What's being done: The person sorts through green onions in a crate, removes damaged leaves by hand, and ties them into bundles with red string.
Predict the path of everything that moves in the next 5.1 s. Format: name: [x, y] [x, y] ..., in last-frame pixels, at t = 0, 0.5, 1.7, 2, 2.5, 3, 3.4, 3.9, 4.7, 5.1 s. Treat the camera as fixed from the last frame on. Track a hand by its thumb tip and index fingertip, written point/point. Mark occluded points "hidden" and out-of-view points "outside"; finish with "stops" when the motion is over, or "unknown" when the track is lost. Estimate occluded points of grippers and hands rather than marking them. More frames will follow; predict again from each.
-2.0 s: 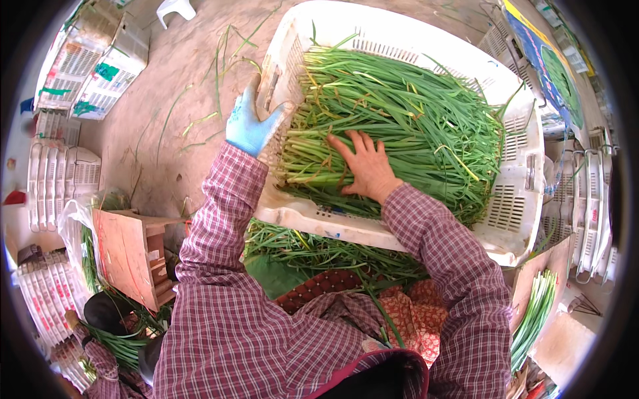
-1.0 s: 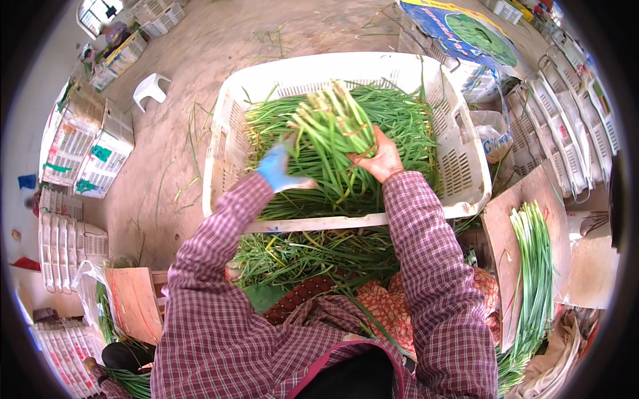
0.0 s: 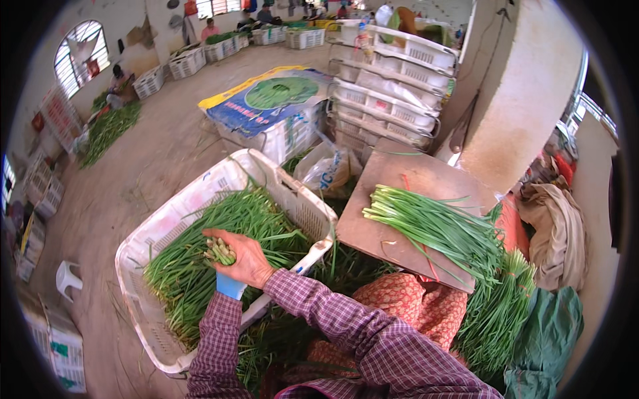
bunch of green onions: [228, 254] [364, 162] [293, 300] [292, 299] [263, 287] [242, 300] [244, 302] [232, 308] [226, 305] [245, 301]
left hand: [229, 248]/[237, 233] [244, 277]/[234, 253] [282, 299]/[296, 287] [294, 308]/[310, 295] [277, 317]/[280, 305] [250, 334]/[257, 320] [249, 340]/[255, 323] [235, 344]/[244, 333] [227, 342]/[239, 332] [256, 332]/[268, 319]
right hand: [215, 266]/[208, 230] [458, 88]/[461, 48] [306, 315]/[320, 293] [303, 323]/[307, 324] [308, 245]/[319, 214] [366, 201]/[369, 190] [300, 248]/[301, 228] [360, 195]/[360, 191] [336, 229]/[332, 211] [284, 270]/[289, 259]

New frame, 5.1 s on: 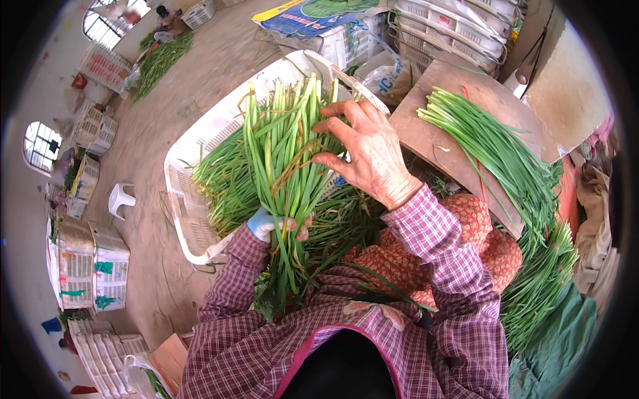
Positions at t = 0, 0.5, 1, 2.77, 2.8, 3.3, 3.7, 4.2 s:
bunch of green onions: [285, 190] [296, 194] [302, 191] [296, 195] [296, 196] [292, 199] [281, 202] [293, 202]
left hand: [290, 223]/[307, 212] [281, 215]/[317, 192] [296, 214]/[325, 192] [297, 221]/[295, 199] [295, 220]/[295, 199] [278, 206]/[273, 199] [266, 210]/[270, 206] [270, 205]/[288, 215]
right hand: [327, 151]/[333, 138] [324, 171]/[323, 164] [351, 159]/[356, 142] [316, 148]/[328, 132] [316, 148]/[328, 135] [350, 126]/[344, 130] [433, 104]/[430, 103] [346, 105]/[353, 104]

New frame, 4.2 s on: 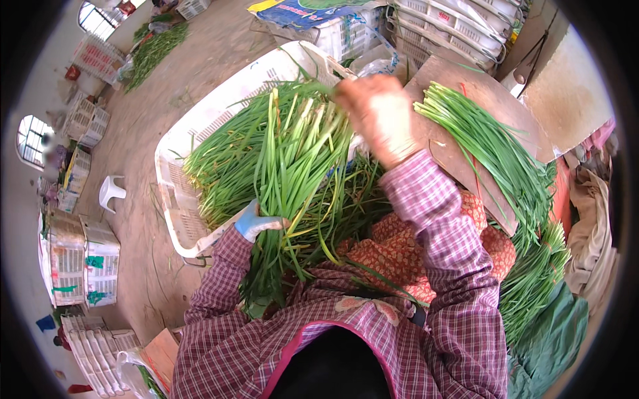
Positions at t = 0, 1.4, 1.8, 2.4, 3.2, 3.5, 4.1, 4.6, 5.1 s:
bunch of green onions: [285, 195] [240, 190] [263, 186] [270, 188] [261, 191] [269, 190] [286, 189] [305, 194] [313, 193]
left hand: [261, 198]/[280, 208] [238, 221]/[250, 213] [259, 221]/[276, 209] [264, 226]/[285, 185] [254, 221]/[273, 211] [260, 222]/[279, 219] [281, 226]/[298, 209] [307, 231]/[322, 211] [318, 234]/[322, 208]
right hand: [342, 96]/[349, 95] [461, 106]/[464, 104] [343, 105]/[345, 102] [333, 129]/[340, 121] [398, 113]/[404, 102] [350, 110]/[342, 112] [329, 144]/[330, 117] [353, 135]/[353, 124] [324, 128]/[327, 107]

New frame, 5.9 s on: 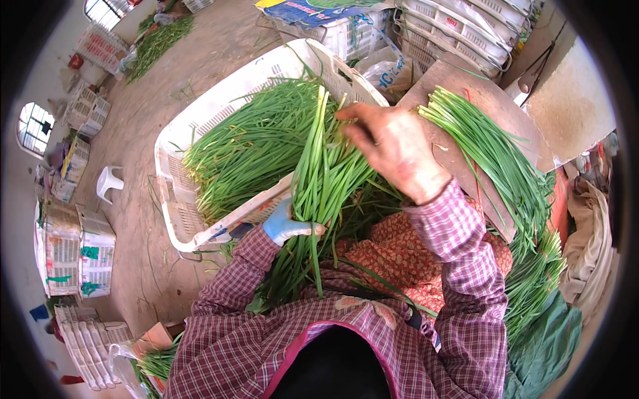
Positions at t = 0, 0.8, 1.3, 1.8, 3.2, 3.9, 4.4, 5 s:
bunch of green onions: [316, 195] [301, 192] [309, 190] [320, 193] [300, 188] [295, 189] [298, 191] [292, 195]
left hand: [322, 228]/[326, 203] [301, 220]/[319, 198] [318, 224]/[321, 194] [327, 225]/[325, 195] [302, 216]/[304, 186] [296, 210]/[301, 193] [296, 219]/[310, 203] [284, 220]/[305, 210]
right hand: [353, 126]/[353, 120] [388, 178]/[381, 170] [354, 133]/[354, 125] [350, 147]/[355, 139] [431, 157]/[435, 152] [394, 165]/[387, 162] [347, 145]/[353, 130] [421, 105]/[425, 102]

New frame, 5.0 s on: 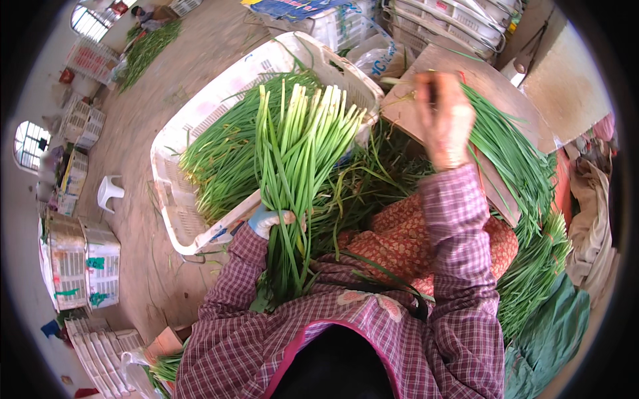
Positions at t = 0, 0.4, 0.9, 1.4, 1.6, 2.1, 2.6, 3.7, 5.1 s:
bunch of green onions: [290, 190] [311, 164] [347, 163] [310, 171] [303, 170] [301, 169] [302, 170] [316, 185] [287, 181]
left hand: [283, 215]/[304, 204] [325, 182]/[299, 136] [327, 200]/[310, 141] [320, 208]/[328, 206] [313, 205]/[321, 204] [309, 208]/[315, 200] [309, 212]/[317, 198] [294, 211]/[322, 194] [277, 223]/[296, 215]
right hand: [416, 89]/[420, 87] [339, 153]/[350, 116] [362, 135]/[347, 128] [382, 124]/[390, 101] [401, 102]/[412, 83] [365, 101]/[367, 91] [354, 115]/[362, 105] [393, 62]/[374, 64] [396, 131]/[401, 116]

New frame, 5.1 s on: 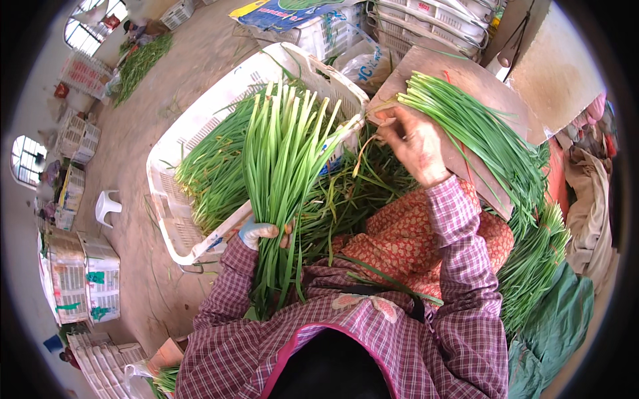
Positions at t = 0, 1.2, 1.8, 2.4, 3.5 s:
bunch of green onions: [278, 190] [255, 196] [360, 153] [413, 178] [367, 192]
left hand: [270, 230]/[288, 222] [254, 240]/[270, 230] [380, 192]/[385, 178] [335, 217]/[343, 190] [330, 128]/[342, 100]
right hand: [381, 135]/[385, 120] [442, 94]/[445, 95] [385, 109]/[351, 112] [426, 172]/[384, 160] [371, 185]/[370, 146]

